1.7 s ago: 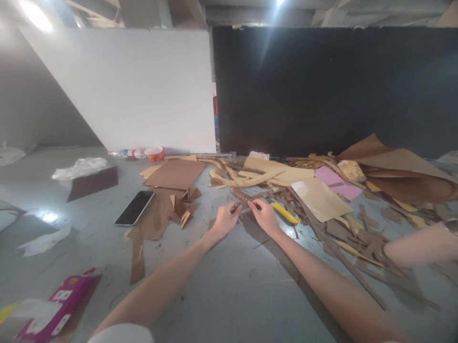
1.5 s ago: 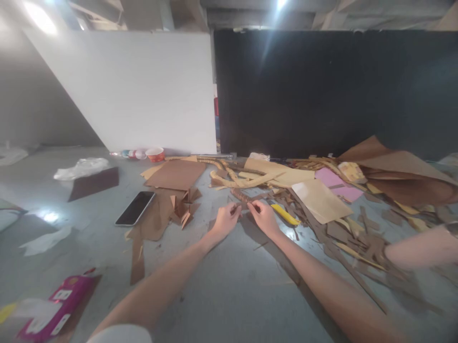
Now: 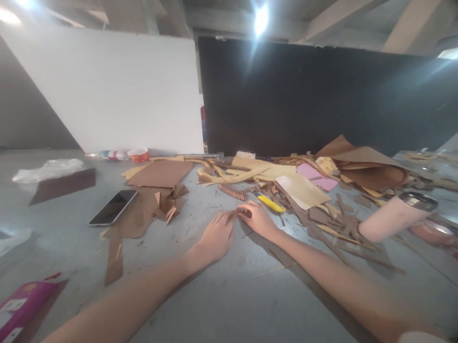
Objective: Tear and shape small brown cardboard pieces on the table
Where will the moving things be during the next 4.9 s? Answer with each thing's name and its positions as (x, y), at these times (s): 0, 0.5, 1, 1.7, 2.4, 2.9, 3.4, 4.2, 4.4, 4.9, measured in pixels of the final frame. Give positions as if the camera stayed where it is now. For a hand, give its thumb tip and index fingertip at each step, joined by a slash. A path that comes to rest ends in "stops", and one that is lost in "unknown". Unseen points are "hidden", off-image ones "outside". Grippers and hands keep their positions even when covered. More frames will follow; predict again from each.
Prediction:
right hand: (239, 214)/(237, 209) (241, 213)/(243, 211) (240, 212)/(243, 213) (242, 214)/(239, 215) (245, 218)/(237, 218) (246, 221)/(239, 223) (245, 222)/(238, 224) (247, 220)/(245, 226) (247, 219)/(243, 222) (237, 222)/(238, 217)

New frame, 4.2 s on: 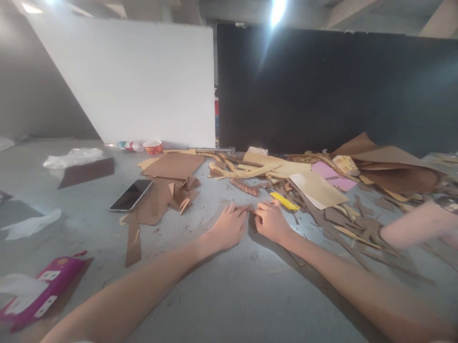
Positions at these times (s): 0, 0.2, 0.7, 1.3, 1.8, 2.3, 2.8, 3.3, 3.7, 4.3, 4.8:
right hand: (258, 216)/(257, 221) (258, 214)/(254, 217) (248, 216)/(249, 212) (251, 212)/(252, 217) (252, 210)/(255, 214) (253, 210)/(256, 214) (255, 206)/(257, 213) (253, 209)/(254, 212) (252, 209)/(255, 212) (253, 209)/(254, 211) (251, 209)/(252, 214)

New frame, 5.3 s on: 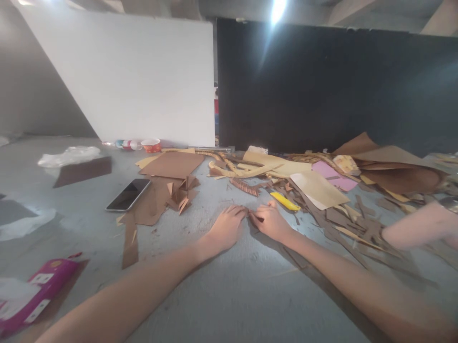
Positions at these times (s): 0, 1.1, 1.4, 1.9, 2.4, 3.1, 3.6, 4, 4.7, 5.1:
right hand: (250, 212)/(257, 225) (254, 210)/(257, 217) (253, 213)/(250, 215) (251, 211)/(251, 215) (249, 207)/(256, 214) (249, 206)/(256, 212) (253, 211)/(261, 223) (251, 218)/(261, 230) (252, 206)/(255, 214) (250, 212)/(252, 212)

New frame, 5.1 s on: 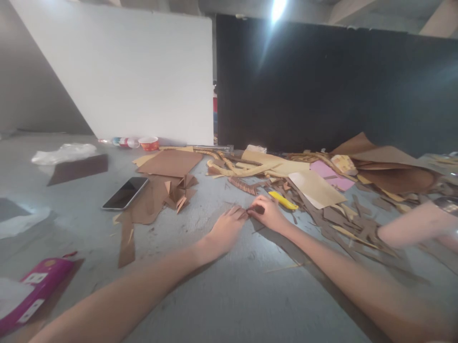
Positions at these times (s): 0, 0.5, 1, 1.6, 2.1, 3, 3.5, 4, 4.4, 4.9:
small brown cardboard strip: (249, 212) (252, 211) (250, 214) (249, 212) (244, 212) (237, 206) (239, 201) (237, 201) stops
left hand: (237, 225)/(251, 219) (236, 223)/(249, 219) (237, 224)/(251, 218) (235, 223)/(250, 220) (231, 220)/(247, 215) (238, 204)/(237, 215) (237, 203)/(237, 211) (236, 203)/(237, 210) (235, 199)/(239, 203) (232, 196)/(234, 201)
right hand: (248, 211)/(250, 212) (249, 210)/(250, 215) (259, 216)/(256, 222) (258, 216)/(253, 222) (251, 214)/(250, 219) (238, 204)/(242, 215) (238, 202)/(244, 213) (240, 203)/(241, 201) (240, 204)/(235, 204) (242, 205)/(234, 205)

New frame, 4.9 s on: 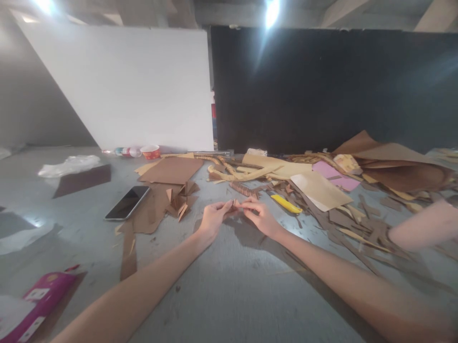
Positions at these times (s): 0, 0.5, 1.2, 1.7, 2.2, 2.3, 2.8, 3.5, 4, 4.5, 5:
pleated brown cardboard piece: (244, 191) (244, 191) (244, 191) (244, 191) (244, 191) (244, 191) (245, 191) (216, 217) stops
left hand: (234, 201)/(236, 206) (238, 206)/(240, 211) (241, 209)/(242, 217) (243, 213)/(240, 220) (241, 214)/(241, 222) (240, 213)/(241, 222) (239, 210)/(241, 203) (237, 214)/(241, 207) (236, 214)/(239, 208) (236, 214)/(241, 207) (237, 212)/(242, 210)
right hand: (244, 210)/(237, 211) (241, 206)/(242, 213) (241, 207)/(242, 214) (245, 204)/(244, 209) (241, 208)/(241, 213) (241, 208)/(241, 214) (252, 199)/(251, 203) (248, 205)/(247, 208) (251, 198)/(251, 202) (248, 200)/(247, 203) (245, 204)/(244, 205)

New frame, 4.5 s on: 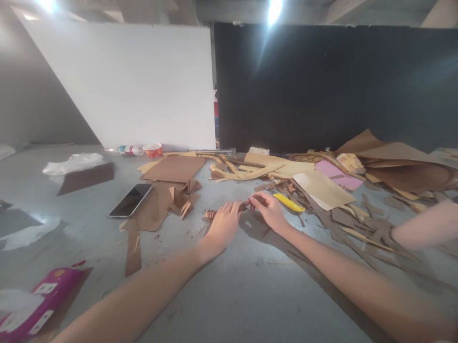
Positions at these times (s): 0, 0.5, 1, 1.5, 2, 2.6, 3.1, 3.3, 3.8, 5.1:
right hand: (251, 199)/(250, 202) (248, 202)/(247, 203) (249, 203)/(247, 199) (249, 205)/(243, 204) (248, 205)/(247, 199) (247, 204)/(246, 210) (248, 202)/(248, 206) (247, 204)/(247, 208) (248, 205)/(247, 207) (251, 200)/(250, 208)

